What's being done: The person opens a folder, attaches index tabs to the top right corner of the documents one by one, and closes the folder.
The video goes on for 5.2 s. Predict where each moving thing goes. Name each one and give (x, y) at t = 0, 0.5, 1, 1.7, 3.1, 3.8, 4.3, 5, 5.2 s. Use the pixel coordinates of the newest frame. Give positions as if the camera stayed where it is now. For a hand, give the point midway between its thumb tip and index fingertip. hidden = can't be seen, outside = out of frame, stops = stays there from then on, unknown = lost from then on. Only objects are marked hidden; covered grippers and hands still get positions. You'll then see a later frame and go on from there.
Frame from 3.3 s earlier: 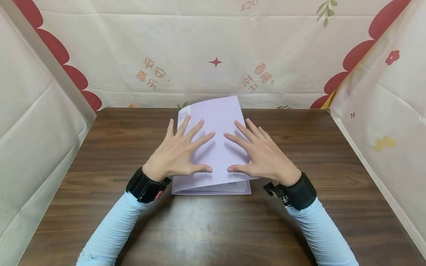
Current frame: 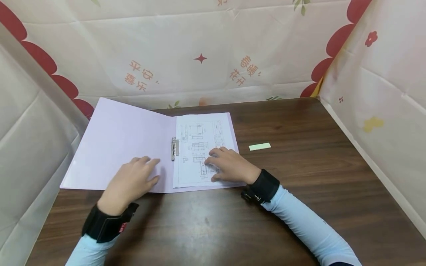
pale green index tab: hidden hidden hidden (256, 145) (273, 143) (280, 130) (238, 126) (226, 114) (225, 114)
left hand: (165, 170) (211, 158) (209, 151) (252, 157) (259, 157) (258, 159) (222, 165) stops
right hand: (215, 172) (253, 143) (261, 148) (264, 142) (279, 142) (279, 137) (244, 124) (231, 112) (230, 112)

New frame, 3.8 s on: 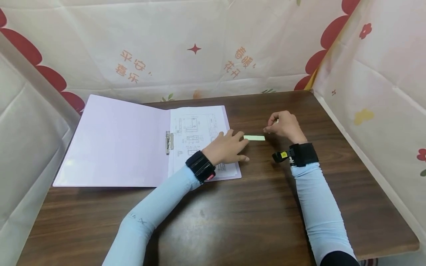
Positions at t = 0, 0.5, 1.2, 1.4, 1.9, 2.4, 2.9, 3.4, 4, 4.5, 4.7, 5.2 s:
pale green index tab: (275, 122) (232, 119) (219, 107) (219, 107) (217, 107) (217, 108) (221, 107) (219, 108) (219, 108) (219, 107) (219, 108) hidden
left hand: (253, 151) (218, 158) stops
right hand: (274, 129) (240, 117) (226, 105) (225, 105) (224, 106) (227, 106) stops

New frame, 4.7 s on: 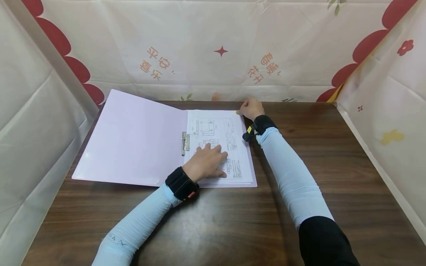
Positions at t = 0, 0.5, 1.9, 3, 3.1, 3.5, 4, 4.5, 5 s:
white technical drawing sheet: (217, 144) (217, 144) (217, 144) (218, 142) (218, 142) (191, 128) (166, 139) (160, 137) (160, 140)
pale green index tab: (239, 112) hidden (154, 104) stops
left hand: (233, 167) (233, 166) (233, 166) (212, 170) (210, 168) (177, 170) (163, 184) (199, 158) (203, 158)
right hand: (246, 112) (247, 108) (246, 167) (253, 145) (251, 152) (244, 164) stops

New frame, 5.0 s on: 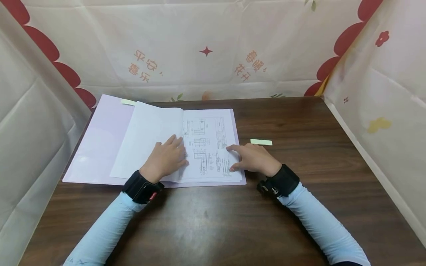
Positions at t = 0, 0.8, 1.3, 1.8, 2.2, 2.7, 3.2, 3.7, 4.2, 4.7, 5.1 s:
pale green index tab: hidden hidden hidden (261, 142) (260, 142) (267, 139) (278, 135) (284, 129) (274, 128) (247, 115) (236, 107)
left hand: (193, 156) (203, 161) (205, 163) (235, 167) (260, 155) (263, 152) (263, 154) (264, 157) (263, 157) (233, 157) (230, 159)
right hand: (235, 160) (265, 144) (268, 142) (270, 138) (271, 140) (274, 140) (282, 138) (288, 133) (274, 128) (248, 117) (238, 109)

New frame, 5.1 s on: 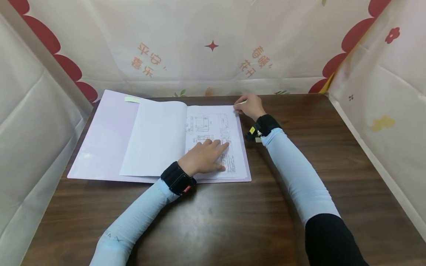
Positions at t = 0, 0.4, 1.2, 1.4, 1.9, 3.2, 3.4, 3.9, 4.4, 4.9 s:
pale green index tab: (240, 104) (232, 107) (233, 108) (232, 108) (232, 108) hidden hidden hidden (235, 109) (240, 105)
right hand: (242, 106) (236, 105) (237, 106) (237, 105) (236, 106) (239, 106) (239, 106) (243, 103) (248, 100) (241, 154)

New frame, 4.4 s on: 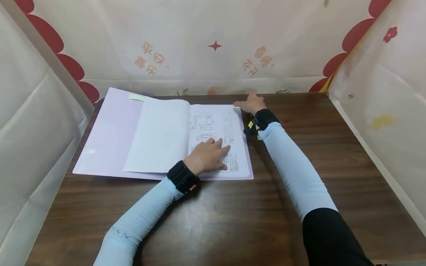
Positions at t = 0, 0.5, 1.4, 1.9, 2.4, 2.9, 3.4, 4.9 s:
white technical drawing sheet: (217, 137) (217, 137) (216, 136) (215, 135) (171, 126) (163, 134) stops
pale green index tab: (236, 108) (150, 100) stops
left hand: (235, 158) (232, 158) (216, 166) (204, 163) (166, 168) (170, 164) (191, 157) (214, 156)
right hand: (250, 100) (243, 153) (239, 151) (242, 150) (241, 161) (240, 161) (243, 159) (271, 138)

